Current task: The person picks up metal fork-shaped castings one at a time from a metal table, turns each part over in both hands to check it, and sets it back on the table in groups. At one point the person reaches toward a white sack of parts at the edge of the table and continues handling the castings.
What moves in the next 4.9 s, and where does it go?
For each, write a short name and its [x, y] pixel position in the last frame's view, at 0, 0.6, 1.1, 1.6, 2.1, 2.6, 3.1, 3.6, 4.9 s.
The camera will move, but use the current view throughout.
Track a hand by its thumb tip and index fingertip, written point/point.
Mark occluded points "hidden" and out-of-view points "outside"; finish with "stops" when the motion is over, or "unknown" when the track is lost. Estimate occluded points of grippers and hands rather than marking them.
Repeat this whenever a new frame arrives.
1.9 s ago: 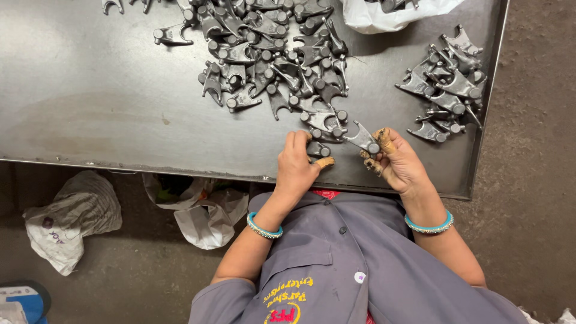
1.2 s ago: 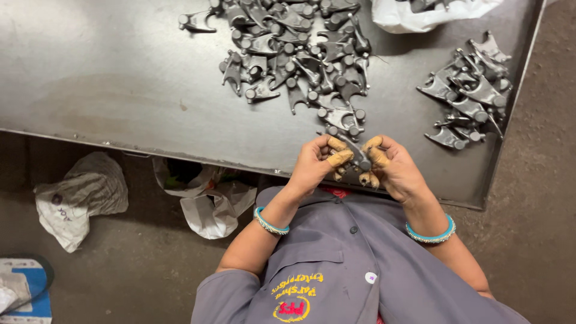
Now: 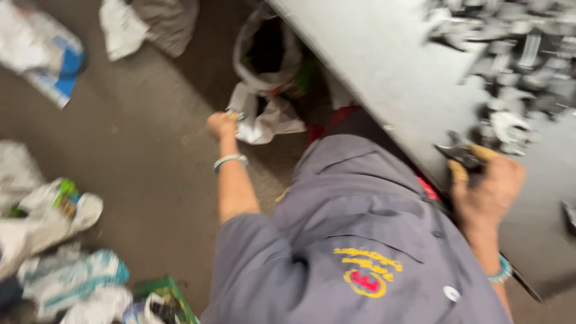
metal fork casting: [461, 155] [484, 168] [492, 175] [469, 177] hidden hidden hidden hidden hidden
metal fork casting: [508, 129] [508, 129] [508, 129] [508, 129] [508, 129] [487, 183] [499, 188] outside hidden
metal fork casting: hidden hidden hidden hidden hidden [501, 148] [501, 148] [501, 148] outside
metal fork casting: hidden hidden hidden hidden hidden hidden [487, 153] [487, 153] [474, 158]
left hand: [238, 111]/[232, 116] [374, 53]/[371, 40] [474, 154]/[476, 155] [462, 156]/[459, 155] [463, 166]/[506, 117] [456, 162]/[485, 124] [465, 170]/[487, 136] [464, 175]/[485, 141] [461, 175]/[453, 155]
right hand: [455, 166]/[474, 160] [482, 182]/[522, 177] [521, 193]/[503, 181] [468, 197]/[472, 189] [497, 174]/[529, 158] [478, 193]/[499, 200] [529, 204]/[512, 197] outside outside

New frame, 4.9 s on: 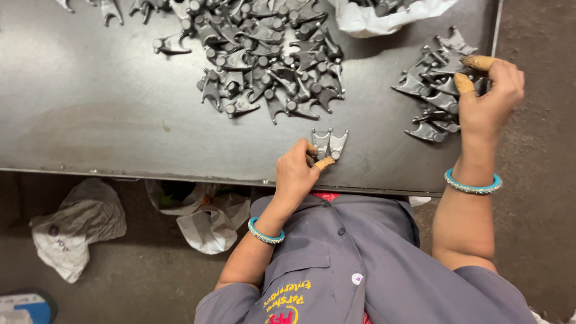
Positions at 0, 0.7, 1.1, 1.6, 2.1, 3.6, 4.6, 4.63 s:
metal fork casting: [472, 72] [440, 62] stops
metal fork casting: [337, 144] [336, 138] [357, 137] [359, 148] [383, 100] hidden hidden hidden
metal fork casting: [320, 144] [319, 137] [316, 135] [336, 134] [472, 65] stops
left hand: [327, 158]/[309, 153] [318, 149]/[307, 136] [329, 156]/[318, 140] [335, 156]/[329, 140] [315, 154]/[309, 141] [239, 114]/[209, 60] [307, 154]/[281, 117] [308, 154]/[282, 118]
right hand: [461, 81]/[471, 71] [330, 157]/[340, 142] [359, 150]/[368, 139] [369, 159]/[359, 146] [359, 118]/[377, 91] [433, 96]/[446, 91] [344, 143]/[355, 118] [344, 142]/[355, 119]

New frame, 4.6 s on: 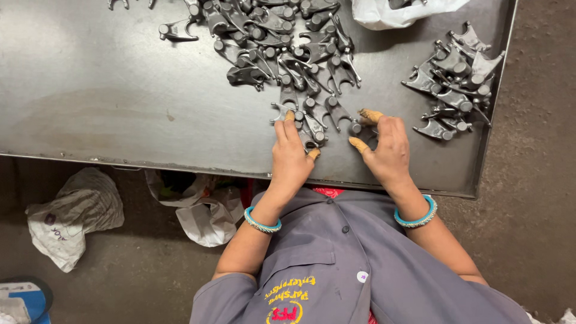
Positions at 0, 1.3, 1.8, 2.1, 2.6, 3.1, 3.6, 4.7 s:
metal fork casting: [364, 129] [371, 151] hidden hidden hidden hidden hidden hidden
metal fork casting: [337, 111] [337, 111] [356, 95] [362, 103] [368, 126] [374, 136] [392, 112] hidden
metal fork casting: hidden [336, 106] [336, 106] [336, 106] [336, 106] [336, 106] [336, 106] [355, 129]
left hand: [316, 151]/[291, 113] [338, 157]/[318, 121] [338, 154]/[319, 122] [336, 154]/[316, 121] [355, 156]/[340, 115] [359, 161]/[340, 118] [337, 152]/[317, 118] [344, 144]/[336, 121]
right hand: [353, 140]/[366, 117] [376, 142]/[365, 130] [345, 114]/[352, 81] [352, 114]/[357, 95] [383, 124]/[371, 104] [365, 135]/[364, 122] [375, 113]/[376, 96] [372, 128]/[365, 103]

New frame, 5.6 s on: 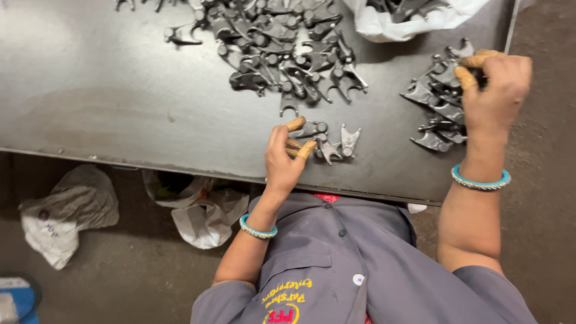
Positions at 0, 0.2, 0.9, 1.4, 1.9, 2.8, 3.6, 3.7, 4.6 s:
metal fork casting: [349, 140] [349, 140] [362, 146] [364, 146] [389, 84] hidden hidden hidden hidden
metal fork casting: [328, 148] [328, 148] [328, 148] [328, 148] [328, 148] [345, 146] [346, 148] [346, 147] [334, 157]
left hand: [313, 144]/[301, 123] [314, 145]/[303, 124] [324, 153]/[309, 121] [345, 158]/[341, 135] [300, 136]/[302, 123] [336, 163]/[321, 129] [327, 150]/[325, 126] [325, 150]/[322, 126] [284, 135]/[278, 116]
right hand: [463, 80]/[471, 71] [421, 101]/[427, 94] [360, 160]/[369, 155] [383, 143]/[375, 146] [396, 101]/[393, 95] [360, 142]/[357, 120] [360, 134]/[358, 133] [358, 135]/[358, 135] [316, 136]/[326, 120]

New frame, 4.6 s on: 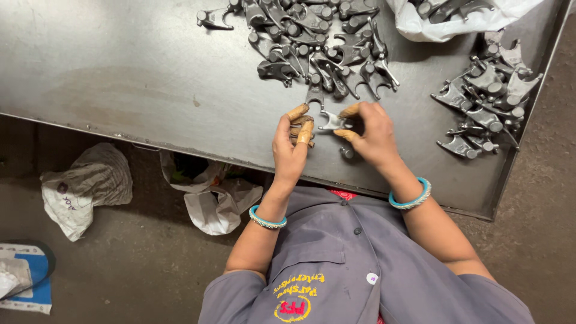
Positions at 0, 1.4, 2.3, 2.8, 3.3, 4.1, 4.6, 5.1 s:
metal fork casting: hidden hidden [357, 128] [375, 131] [386, 134] [392, 133] [478, 129] [533, 103]
metal fork casting: [315, 92] [316, 95] [315, 117] [321, 136] [318, 135] [317, 135] [322, 136] [324, 134]
left hand: [307, 128]/[303, 109] [327, 121]/[314, 79] [318, 134]/[313, 104] [334, 144]/[329, 122] [331, 142]/[324, 117] [330, 143]/[320, 119] [334, 145]/[320, 123] [333, 142]/[322, 129]
right hand: [338, 132]/[350, 117] [406, 74]/[409, 52] [361, 142]/[374, 121] [374, 140]/[383, 130] [411, 131]/[399, 134] [412, 136]/[401, 131] [461, 126]/[479, 124] [510, 106]/[534, 107]

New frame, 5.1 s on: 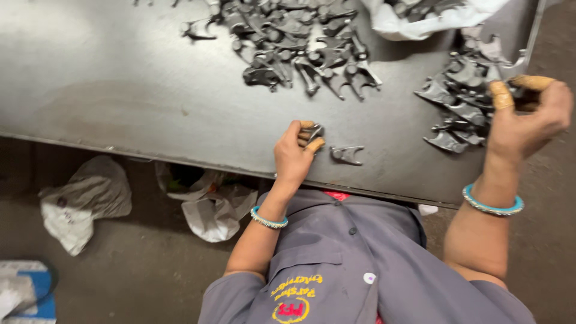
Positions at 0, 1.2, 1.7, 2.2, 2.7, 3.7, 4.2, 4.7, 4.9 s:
metal fork casting: [313, 135] [406, 125] [486, 52] hidden hidden hidden hidden hidden hidden
metal fork casting: [368, 74] [368, 74] [368, 74] [364, 80] [511, 28] hidden hidden hidden hidden
bunch of metal fork castings: [275, 74] [275, 74] [282, 64] [286, 83] [340, 108] [336, 104] stops
white sack of castings: [430, 16] [430, 16] [430, 16] [430, 16] [430, 16] outside outside outside outside
left hand: [322, 142]/[310, 130] [341, 131]/[334, 111] [307, 88]/[284, 37] [300, 112]/[290, 67] [331, 112]/[311, 79] outside outside outside [337, 77]/[334, 2]
right hand: [495, 96]/[518, 95] [407, 124]/[417, 116] [479, 76]/[485, 58] [354, 96]/[362, 65] [483, 26]/[509, 16] outside outside [415, 51]/[408, 25] [365, 117]/[370, 89]

